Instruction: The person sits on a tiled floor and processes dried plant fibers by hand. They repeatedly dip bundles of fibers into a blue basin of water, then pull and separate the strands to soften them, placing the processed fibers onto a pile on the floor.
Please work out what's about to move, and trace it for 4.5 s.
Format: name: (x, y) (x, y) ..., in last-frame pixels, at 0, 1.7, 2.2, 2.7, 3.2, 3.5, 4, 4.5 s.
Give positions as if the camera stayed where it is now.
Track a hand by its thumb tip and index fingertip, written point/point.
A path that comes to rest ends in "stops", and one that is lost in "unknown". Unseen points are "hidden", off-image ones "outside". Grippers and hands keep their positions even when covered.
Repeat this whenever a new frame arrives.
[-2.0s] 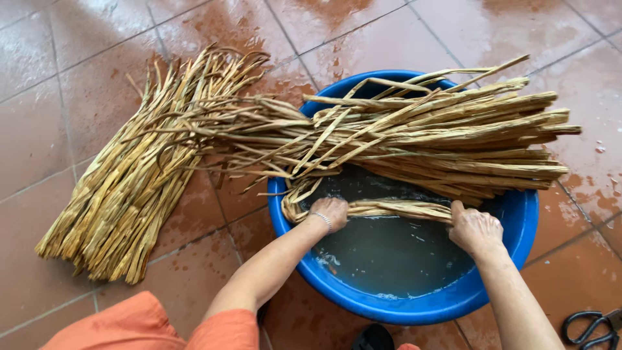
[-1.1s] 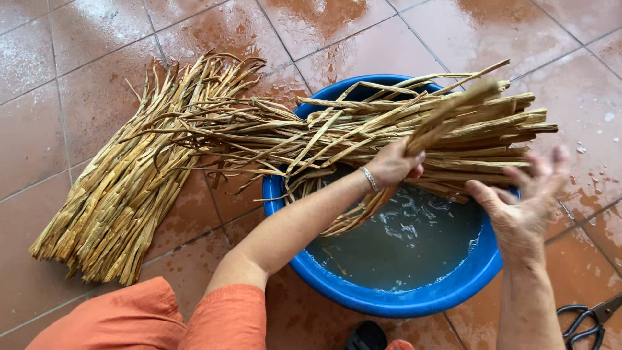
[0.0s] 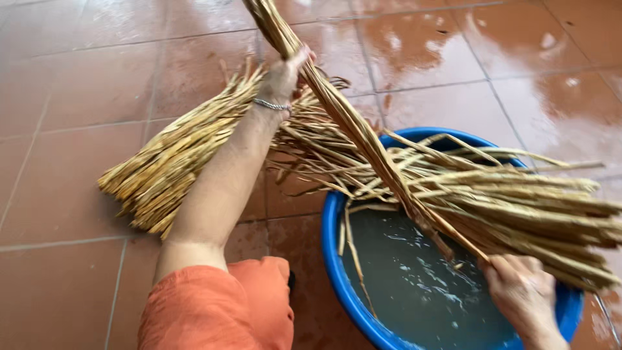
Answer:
small bunch of dried plant fibers: (350, 122) (224, 133) hidden hidden hidden hidden hidden hidden
small bunch of dried plant fibers: hidden hidden hidden hidden (481, 179) (447, 260) (416, 235) (409, 231)
left hand: (310, 48)/(317, 60) (208, 152)/(207, 161) (371, 128)/(371, 127) (458, 194)/(458, 152) (489, 184)/(496, 181) (428, 263)/(444, 240) (397, 244)/(401, 229) (459, 284)/(472, 272)
right hand: (489, 272)/(490, 270) (408, 205)/(411, 203) (429, 276)/(430, 278) (436, 295)/(438, 298) (476, 289)/(471, 287) (509, 301)/(518, 291) (503, 280)/(499, 279) (475, 280)/(466, 283)

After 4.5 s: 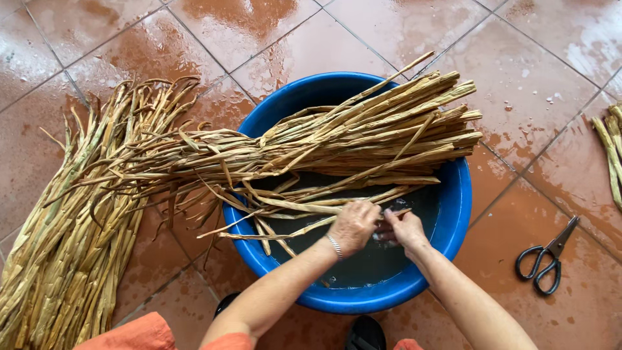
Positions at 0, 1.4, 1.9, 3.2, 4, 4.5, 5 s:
small bunch of dried plant fibers: (316, 207) (345, 229) (335, 241) (366, 236) (337, 249) (341, 250) (341, 239)
left hand: (373, 228)/(376, 211) (300, 243)/(294, 236) (387, 230)/(387, 227) (426, 217)/(419, 223) (312, 225)/(311, 221) (372, 217)/(371, 215) (412, 203)/(411, 207)
right hand: (389, 211)/(385, 217) (525, 177)/(505, 199) (400, 220)/(400, 226) (484, 166)/(476, 168) (413, 196)/(417, 201) (421, 191)/(422, 195) (420, 194)/(410, 191)

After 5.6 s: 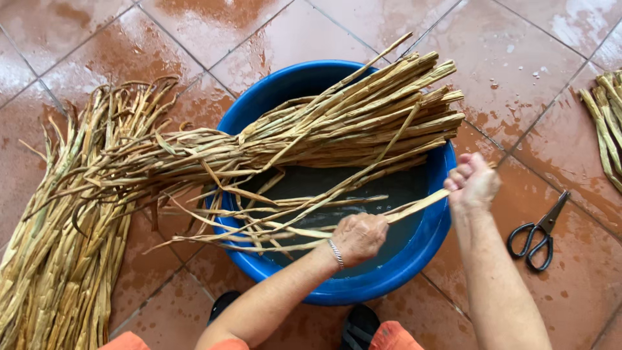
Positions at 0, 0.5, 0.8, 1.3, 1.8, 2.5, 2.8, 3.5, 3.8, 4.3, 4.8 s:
small bunch of dried plant fibers: (335, 230) (328, 242) (327, 254) (329, 246) (327, 230) (350, 224) (331, 266) (339, 262) (343, 259) stops
left hand: (386, 232)/(380, 234) (293, 238)/(293, 237) (357, 221)/(359, 216) (391, 203)/(389, 206) (390, 223)/(383, 223) (301, 238)/(297, 237) (347, 212)/(355, 201) (364, 200)/(372, 191) (369, 196)/(366, 196) (381, 219)/(376, 199) (385, 204)/(382, 207)
right hand: (477, 155)/(467, 163) (414, 181)/(412, 185) (397, 194)/(401, 201) (401, 187)/(394, 187) (459, 164)/(452, 171) (502, 171)/(489, 175) (369, 211)/(371, 210) (397, 200)/(402, 208) (403, 194)/(403, 201) (400, 195)/(400, 195) (389, 197)/(389, 205)

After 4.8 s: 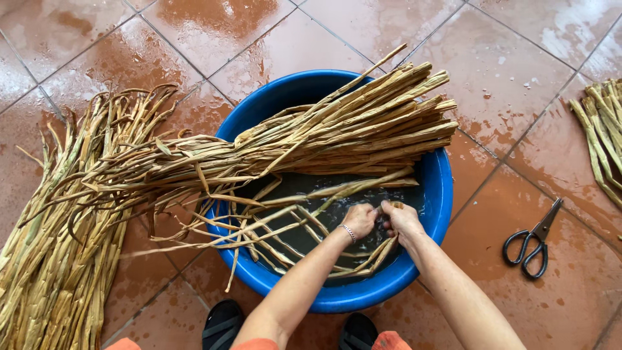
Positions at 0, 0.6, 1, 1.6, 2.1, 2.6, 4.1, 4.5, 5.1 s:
small bunch of dried plant fibers: (335, 262) (325, 243) (350, 227) (330, 253) (343, 252) (339, 265) (338, 236) (338, 262) (339, 259)
left hand: (378, 209)/(375, 213) (391, 212)/(386, 220) (364, 228)/(356, 231) (319, 223)/(316, 223) (358, 194)/(359, 193) (375, 212)/(372, 207) (309, 223)/(301, 219) (356, 202)/(359, 196) (356, 225)/(358, 228)
right hand: (382, 203)/(382, 210) (414, 172)/(408, 178) (490, 164)/(483, 168) (379, 202)/(379, 204) (404, 189)/(406, 195) (378, 203)/(382, 205) (430, 182)/(424, 184) (372, 216)/(370, 215) (393, 194)/(394, 202)

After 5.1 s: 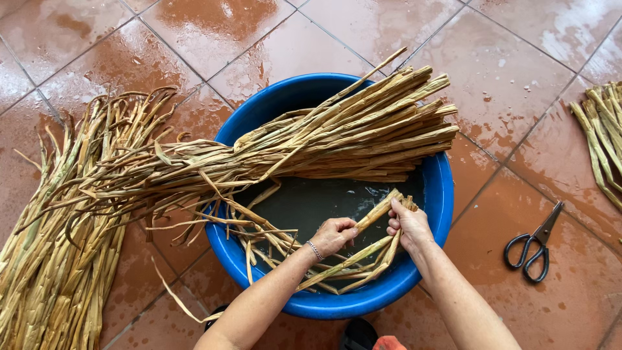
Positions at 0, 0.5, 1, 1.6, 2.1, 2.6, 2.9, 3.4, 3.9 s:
left hand: (356, 230)/(358, 233) (359, 219)/(355, 209) (338, 195)/(346, 179) (346, 203)/(346, 209) (343, 196)/(347, 190) (361, 220)/(363, 208) (371, 229)/(372, 213) (367, 222)/(368, 215) (358, 214)/(360, 205)
right hand: (394, 197)/(395, 206) (403, 194)/(411, 189) (378, 217)/(372, 200) (378, 208)/(377, 208) (380, 211)/(378, 218) (377, 210)/(378, 207) (376, 214)/(378, 212) (374, 216)/(374, 215) (376, 207)/(378, 207)

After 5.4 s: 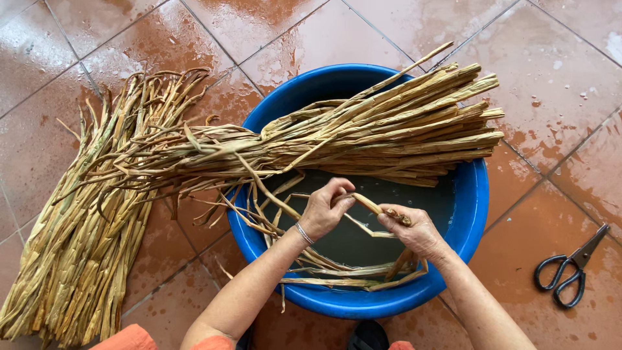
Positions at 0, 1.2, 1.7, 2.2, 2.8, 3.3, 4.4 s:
small bunch of dried plant fibers: (345, 270) (346, 267) (344, 269) (346, 275) (349, 276) (345, 253) (413, 220)
left hand: (352, 201)/(350, 191) (373, 224)/(375, 213) (367, 213)/(370, 211) (382, 228)/(387, 205) (388, 201)/(392, 209) (404, 209)/(401, 210) (400, 245)/(392, 246)
right hand: (380, 218)/(377, 210) (379, 218)/(379, 213) (379, 214)/(379, 207) (400, 219)/(397, 216) (395, 199)/(388, 195) (406, 193)/(399, 193) (607, 182)/(594, 183)

